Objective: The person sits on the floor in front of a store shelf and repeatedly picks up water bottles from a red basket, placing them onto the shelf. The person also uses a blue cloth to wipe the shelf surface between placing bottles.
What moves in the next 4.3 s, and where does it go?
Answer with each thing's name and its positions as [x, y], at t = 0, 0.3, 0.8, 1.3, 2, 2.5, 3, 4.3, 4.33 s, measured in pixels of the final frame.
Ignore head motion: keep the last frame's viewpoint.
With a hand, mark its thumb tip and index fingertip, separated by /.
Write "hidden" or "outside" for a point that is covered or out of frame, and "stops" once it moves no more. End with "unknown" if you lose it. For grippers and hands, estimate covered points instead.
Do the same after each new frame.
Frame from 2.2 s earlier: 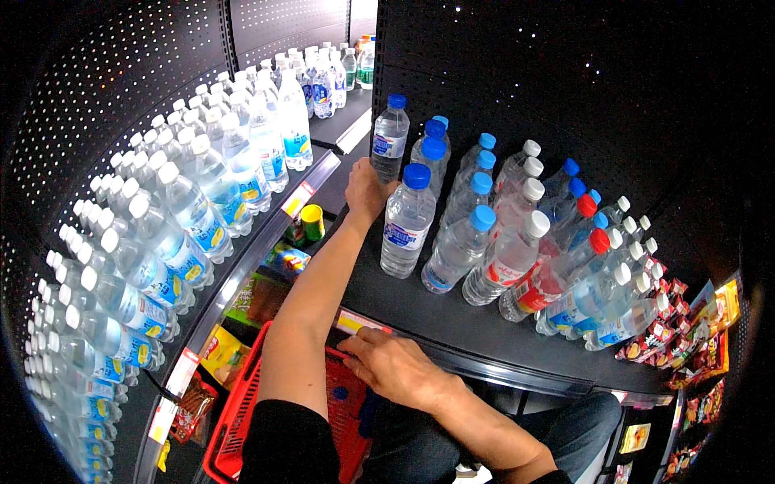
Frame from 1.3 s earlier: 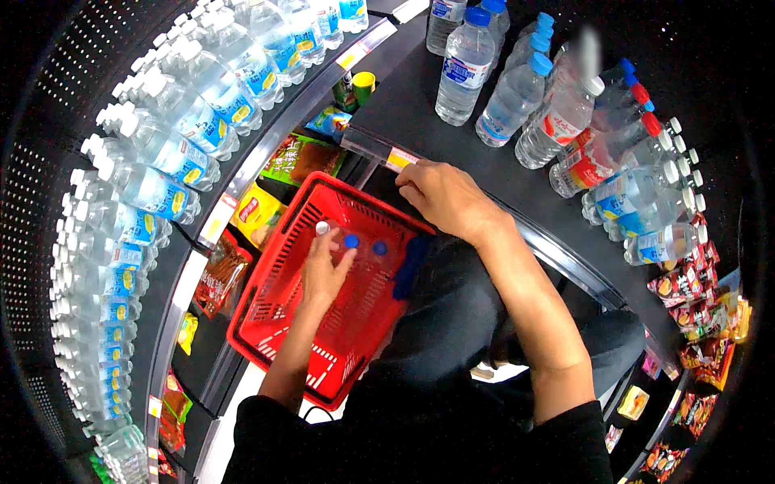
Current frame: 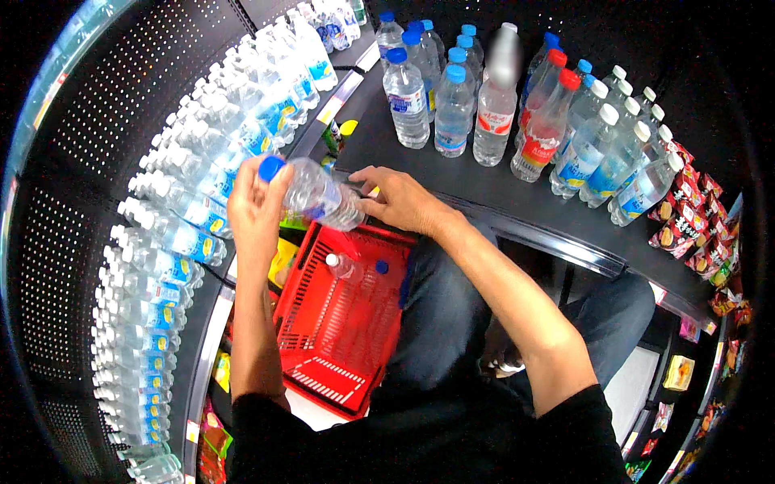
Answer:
clear water bottle with dark blue cap: [317, 195] [348, 130] [356, 119] [362, 119] [374, 82] [386, 66] [384, 67] [379, 61] [379, 61]
clear water bottle with dark blue cap: [379, 287] [379, 287] [379, 287] [379, 287] [379, 287] [379, 287] [379, 287] [363, 284] [356, 279]
left hand: [287, 173]/[281, 166] [335, 101]/[328, 97] [358, 92]/[348, 89] [386, 148]/[356, 131] [394, 110]/[370, 99] [404, 97]/[381, 83] [399, 99]/[374, 86] [359, 272]/[354, 265] [351, 270]/[348, 264]
right hand: [361, 205]/[355, 178] [366, 188]/[375, 143] [372, 179]/[387, 143] [375, 181]/[389, 149] [381, 191]/[378, 176] [378, 201]/[373, 189] [379, 198]/[377, 190] [391, 198]/[391, 197] [390, 199]/[390, 198]

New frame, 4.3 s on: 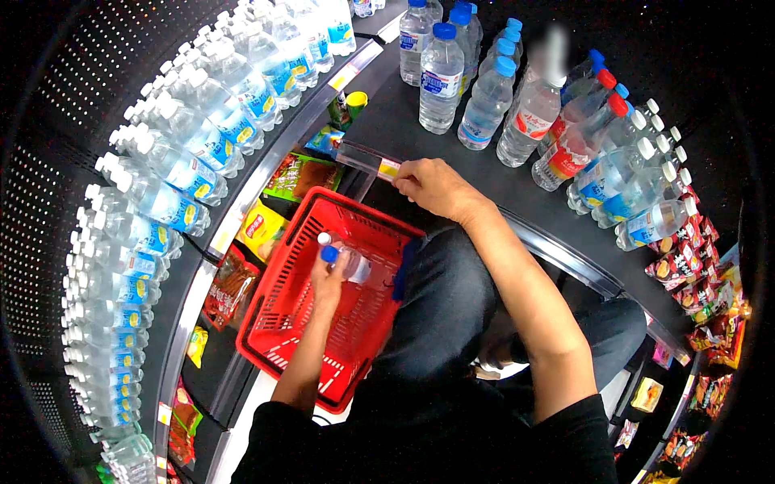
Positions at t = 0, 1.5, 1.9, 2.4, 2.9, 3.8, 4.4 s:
clear water bottle with dark blue cap: [348, 264] [377, 89] [380, 89] [390, 59] [401, 54] [399, 44] [399, 44]
water bottle with white cap and red label: [334, 246] [334, 246] hidden hidden hidden [330, 253] [337, 279]
left hand: [342, 253]/[337, 245] [395, 79]/[361, 69] [397, 131]/[369, 110] [407, 101]/[380, 86] [416, 95]/[388, 80] [333, 243]/[320, 234] [322, 259]/[318, 258]
right hand: [399, 183]/[398, 182] [383, 149]/[399, 110] [390, 153]/[402, 119] [393, 168]/[390, 156] [392, 173]/[388, 166] [396, 168]/[392, 166] [398, 178]/[398, 182]

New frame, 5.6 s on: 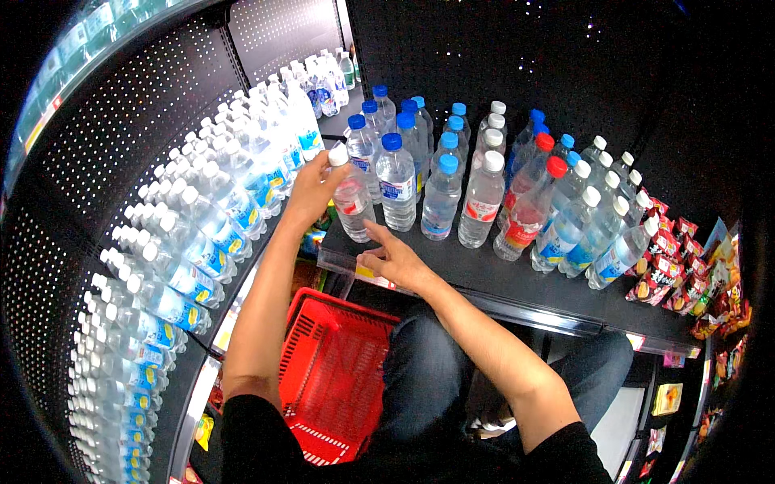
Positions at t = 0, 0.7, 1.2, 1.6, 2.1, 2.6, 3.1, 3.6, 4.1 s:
water bottle with white cap and red label: [351, 198] [351, 195] [355, 183] [359, 178] [357, 177] [360, 183] stops
left hand: [348, 169]/[345, 163] [370, 229]/[349, 206] [375, 216]/[353, 199] [378, 213]/[359, 193] [379, 212]/[361, 198] [349, 242]/[331, 225] [385, 361]/[375, 348] [391, 362]/[379, 349] [379, 338]/[367, 313]
right hand: [359, 259]/[369, 222] [366, 261]/[373, 225] [374, 262]/[377, 232] [376, 261]/[373, 239] [374, 263]/[370, 248] [384, 250]/[381, 254] [426, 241]/[429, 260] [444, 242]/[443, 252] [601, 299]/[590, 292]

